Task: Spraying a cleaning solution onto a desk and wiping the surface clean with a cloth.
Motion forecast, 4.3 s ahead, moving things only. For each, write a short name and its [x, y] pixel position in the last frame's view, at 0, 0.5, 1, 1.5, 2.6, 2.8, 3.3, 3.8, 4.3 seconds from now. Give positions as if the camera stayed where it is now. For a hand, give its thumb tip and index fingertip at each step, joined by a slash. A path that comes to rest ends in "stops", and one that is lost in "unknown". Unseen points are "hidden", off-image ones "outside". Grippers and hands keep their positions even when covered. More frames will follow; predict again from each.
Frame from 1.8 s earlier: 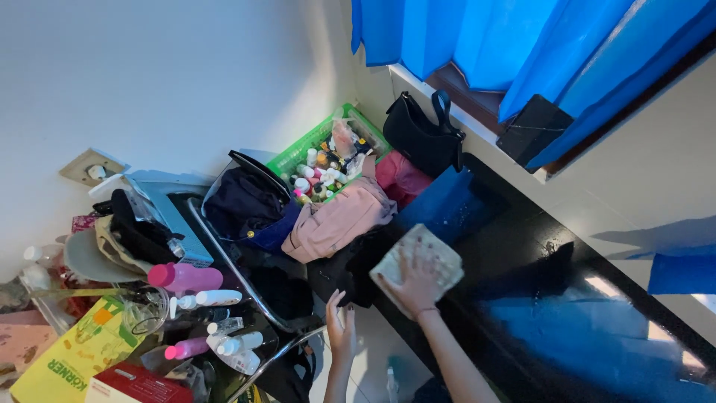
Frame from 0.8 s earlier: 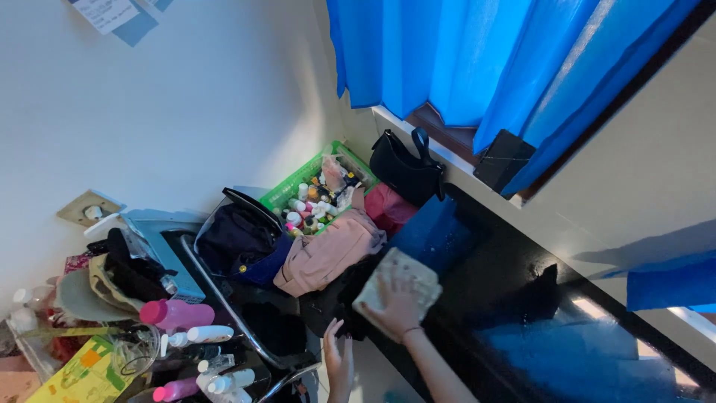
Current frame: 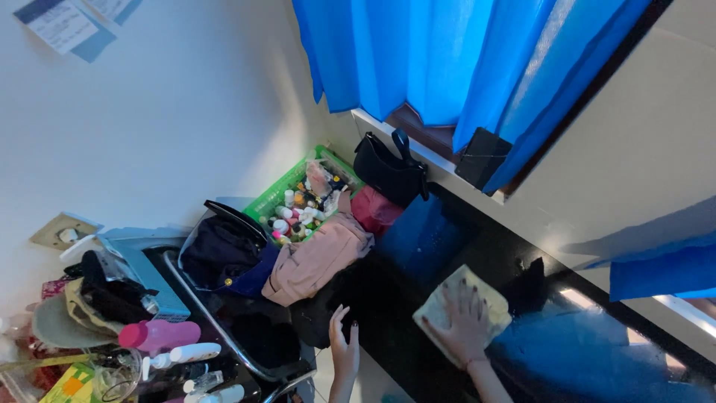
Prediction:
pale yellow folded cloth: [463, 315] [406, 268] [435, 296] [416, 249] [423, 238] [408, 249] [465, 242] [433, 222] [426, 228]
left hand: [353, 321]/[350, 307] [345, 344]/[339, 329] [349, 326]/[346, 313] [348, 335]/[343, 323] [352, 296]/[341, 283] stops
right hand: [424, 318]/[445, 282] [372, 276]/[389, 245] [397, 305]/[415, 271] [381, 255]/[399, 225] [389, 243]/[408, 217] [373, 258]/[391, 225] [429, 239]/[455, 217] [396, 225]/[419, 203] [389, 236]/[411, 205]

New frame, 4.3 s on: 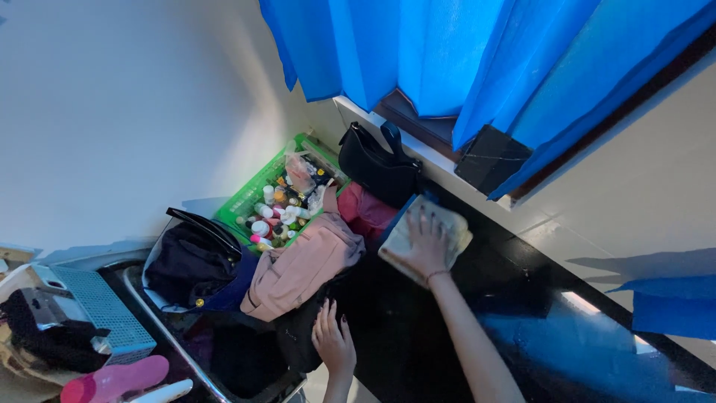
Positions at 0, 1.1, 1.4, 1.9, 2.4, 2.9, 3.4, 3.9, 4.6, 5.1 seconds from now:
pale yellow folded cloth: [426, 240] [416, 237] [395, 262] [355, 324] [405, 306] [454, 249] [443, 227] [473, 249] [530, 286] [472, 255]
left hand: [344, 318]/[335, 303] [344, 318]/[336, 303] [341, 321]/[331, 304] [315, 361]/[302, 338] [334, 344]/[326, 324] [345, 335]/[332, 317] [342, 335]/[330, 316] [345, 330]/[333, 317] stops
right hand: [384, 251]/[408, 212] [374, 248]/[399, 209] [354, 275]/[376, 233] [311, 355]/[326, 302] [360, 323]/[386, 271] [409, 257]/[441, 219] [403, 236]/[426, 198] [433, 253]/[464, 223] [491, 278]/[513, 251] [432, 255]/[456, 220]

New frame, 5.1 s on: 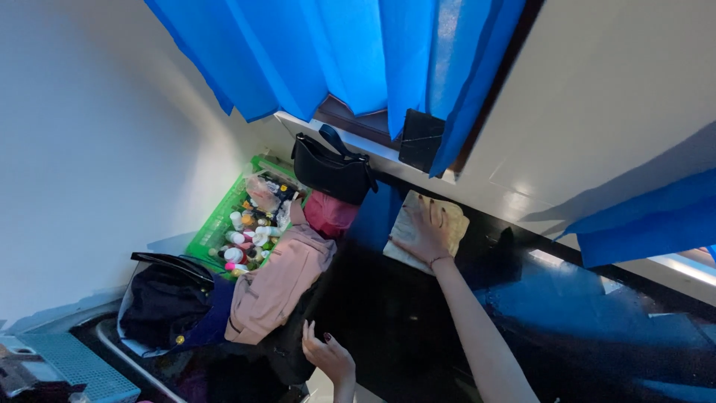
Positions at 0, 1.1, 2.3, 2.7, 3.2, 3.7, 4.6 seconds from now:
pale yellow folded cloth: [426, 232] [467, 251] [447, 272] [431, 336] [489, 264] [442, 298] [436, 298]
left hand: [323, 333]/[313, 324] [324, 333]/[315, 324] [347, 353]/[347, 332] [349, 348]/[349, 328] [365, 343]/[365, 321] [357, 346]/[359, 324] [363, 375]/[362, 346]
right hand: [389, 240]/[406, 202] [427, 254]/[444, 219] [406, 278]/[431, 234] [392, 352]/[397, 305] [449, 267]/[464, 232] [403, 310]/[410, 268] [396, 309]/[407, 266]

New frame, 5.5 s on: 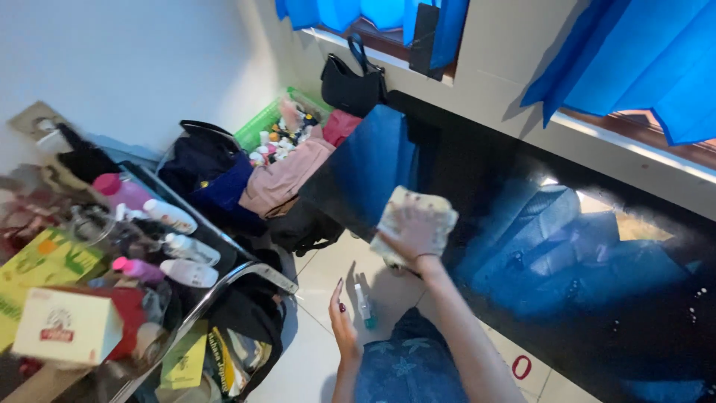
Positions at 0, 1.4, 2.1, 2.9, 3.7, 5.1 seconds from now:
pale yellow folded cloth: [414, 228] [373, 230] [402, 208] [397, 207] [334, 204] [396, 243]
left hand: [341, 306]/[338, 285] [331, 299]/[330, 280] [332, 293]/[332, 274] [326, 292]/[325, 276] [323, 285]/[325, 269] [339, 295]/[340, 274]
right hand: [376, 224]/[398, 201] [339, 240]/[346, 207] [366, 206]/[383, 185] [363, 210]/[373, 183] [302, 214]/[307, 190] [359, 251]/[369, 221]

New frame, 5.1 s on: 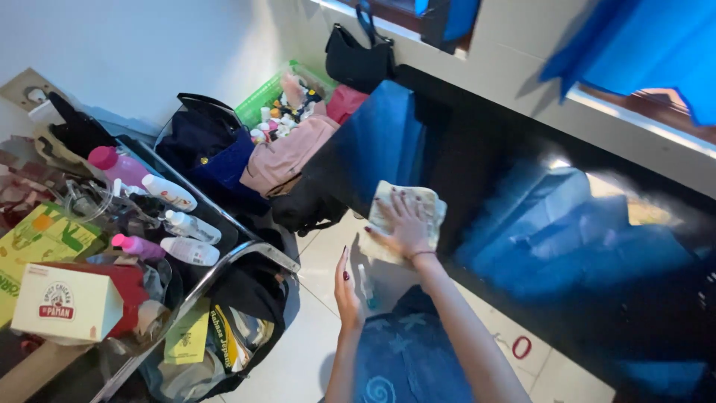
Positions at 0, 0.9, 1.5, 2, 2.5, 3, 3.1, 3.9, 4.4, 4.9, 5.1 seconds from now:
pale yellow folded cloth: [404, 223] [465, 267] [517, 292] [468, 274] [516, 302] [573, 307] [560, 299] [567, 307] [491, 260] [549, 288] [558, 269]
left hand: [345, 274]/[346, 252] [370, 301]/[372, 275] [397, 296]/[399, 270] [404, 301]/[405, 274] [411, 297]/[412, 271] [418, 300]/[421, 275] [419, 300]/[422, 275] [421, 300]/[423, 275] [412, 295]/[415, 270] [413, 287]/[415, 265] [417, 288]/[419, 265]
right hand: [366, 230]/[376, 199] [427, 256]/[446, 228] [477, 279]/[499, 252] [428, 266]/[446, 237] [477, 289]/[498, 262] [534, 281]/[561, 265] [519, 274]/[547, 256] [526, 287]/[549, 265] [454, 251]/[472, 221] [509, 272]/[527, 247] [527, 246]/[545, 227]

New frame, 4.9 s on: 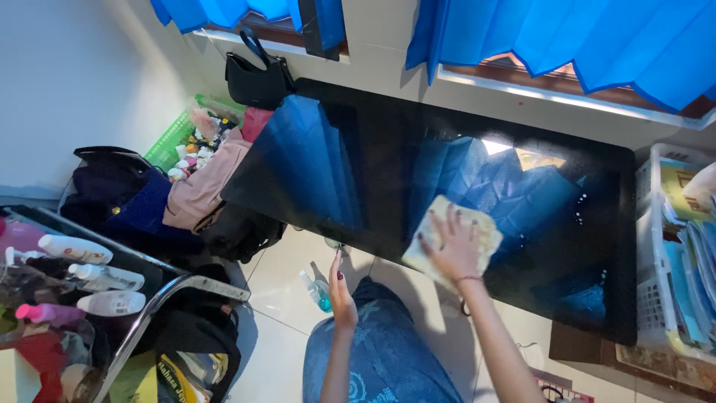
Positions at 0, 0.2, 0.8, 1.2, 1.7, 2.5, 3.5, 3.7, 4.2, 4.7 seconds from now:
pale yellow folded cloth: [453, 242] [458, 224] [386, 229] [444, 222] [391, 192] [446, 191] [450, 202] [448, 184] [368, 199] [442, 237]
left hand: [339, 274]/[339, 255] [345, 275]/[344, 255] [332, 268]/[331, 248] [335, 267]/[332, 248] [335, 264]/[334, 246] [342, 257]/[337, 240] [339, 256]/[335, 238] [342, 254]/[338, 236] [326, 254]/[329, 236] [335, 269]/[337, 247]
right hand: [418, 238]/[430, 212] [428, 211]/[441, 191] [350, 234]/[359, 204] [406, 217]/[422, 191] [357, 190]/[377, 168] [412, 182]/[425, 163] [417, 194]/[427, 173] [417, 174]/[428, 155] [335, 201]/[343, 174] [407, 233]/[418, 206]

